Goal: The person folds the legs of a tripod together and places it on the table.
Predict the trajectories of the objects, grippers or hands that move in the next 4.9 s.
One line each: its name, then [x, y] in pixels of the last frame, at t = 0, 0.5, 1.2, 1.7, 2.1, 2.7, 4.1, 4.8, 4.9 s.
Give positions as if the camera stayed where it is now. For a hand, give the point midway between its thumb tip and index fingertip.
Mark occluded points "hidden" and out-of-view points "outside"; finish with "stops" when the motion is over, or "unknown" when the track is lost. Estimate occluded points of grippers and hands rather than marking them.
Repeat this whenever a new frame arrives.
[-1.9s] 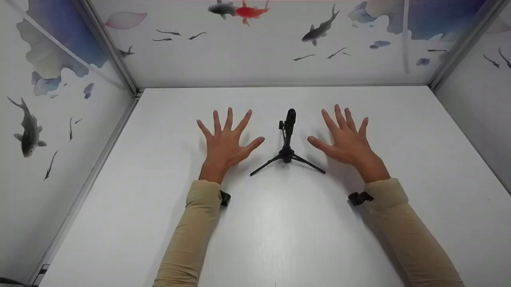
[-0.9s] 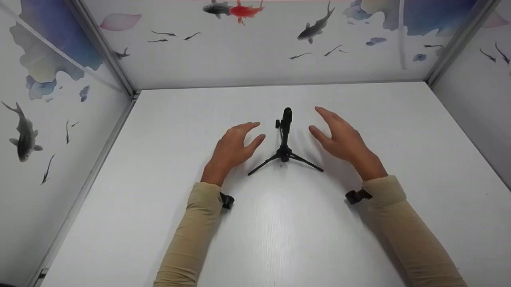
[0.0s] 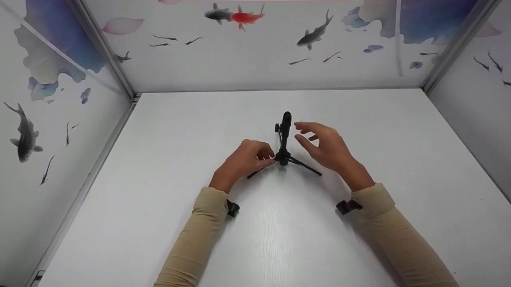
right hand: [300, 133] [291, 136] stops

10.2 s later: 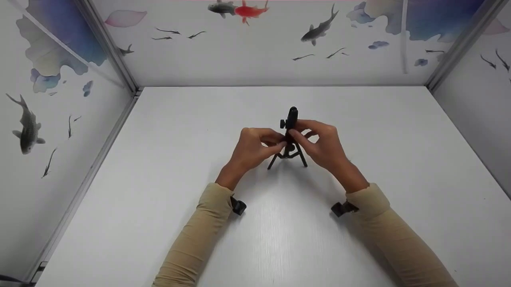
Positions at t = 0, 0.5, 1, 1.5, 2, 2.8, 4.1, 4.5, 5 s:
left hand: [288, 142] [289, 142] [288, 142] [289, 141] [285, 147] [284, 154] stops
right hand: [294, 130] [294, 130] [294, 130] [294, 130] [293, 130] [294, 129] [298, 130] [295, 150] [292, 155]

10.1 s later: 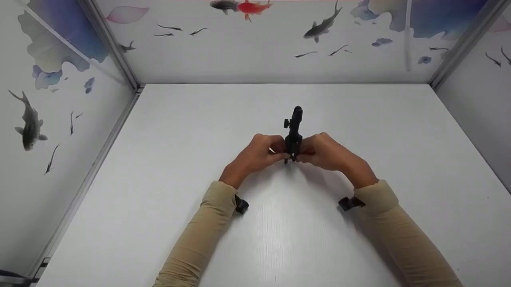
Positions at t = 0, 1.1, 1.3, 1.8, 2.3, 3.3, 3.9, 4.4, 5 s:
left hand: [292, 155] [284, 139] [283, 137] [287, 145] [294, 156] [294, 154] [295, 154] [294, 154] [293, 146]
right hand: [297, 159] [304, 154] [304, 151] [301, 153] [302, 154] [297, 153] stops

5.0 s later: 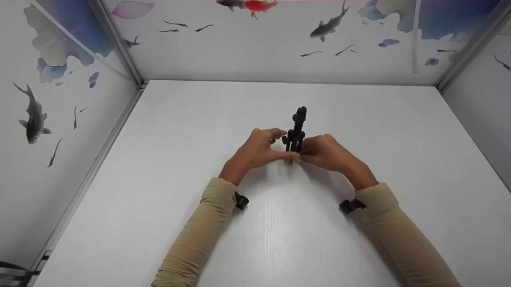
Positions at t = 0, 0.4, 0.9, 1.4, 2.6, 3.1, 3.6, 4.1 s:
black mini tripod: [296, 136] [297, 135] [297, 135] [294, 137] [279, 132] [277, 140] [277, 144] [276, 145]
left hand: [296, 146] [295, 123] [300, 120] [298, 118] [262, 121] [259, 135] [257, 141] [256, 143]
right hand: [299, 156] [294, 159] [293, 158] [295, 161] [305, 146] stops

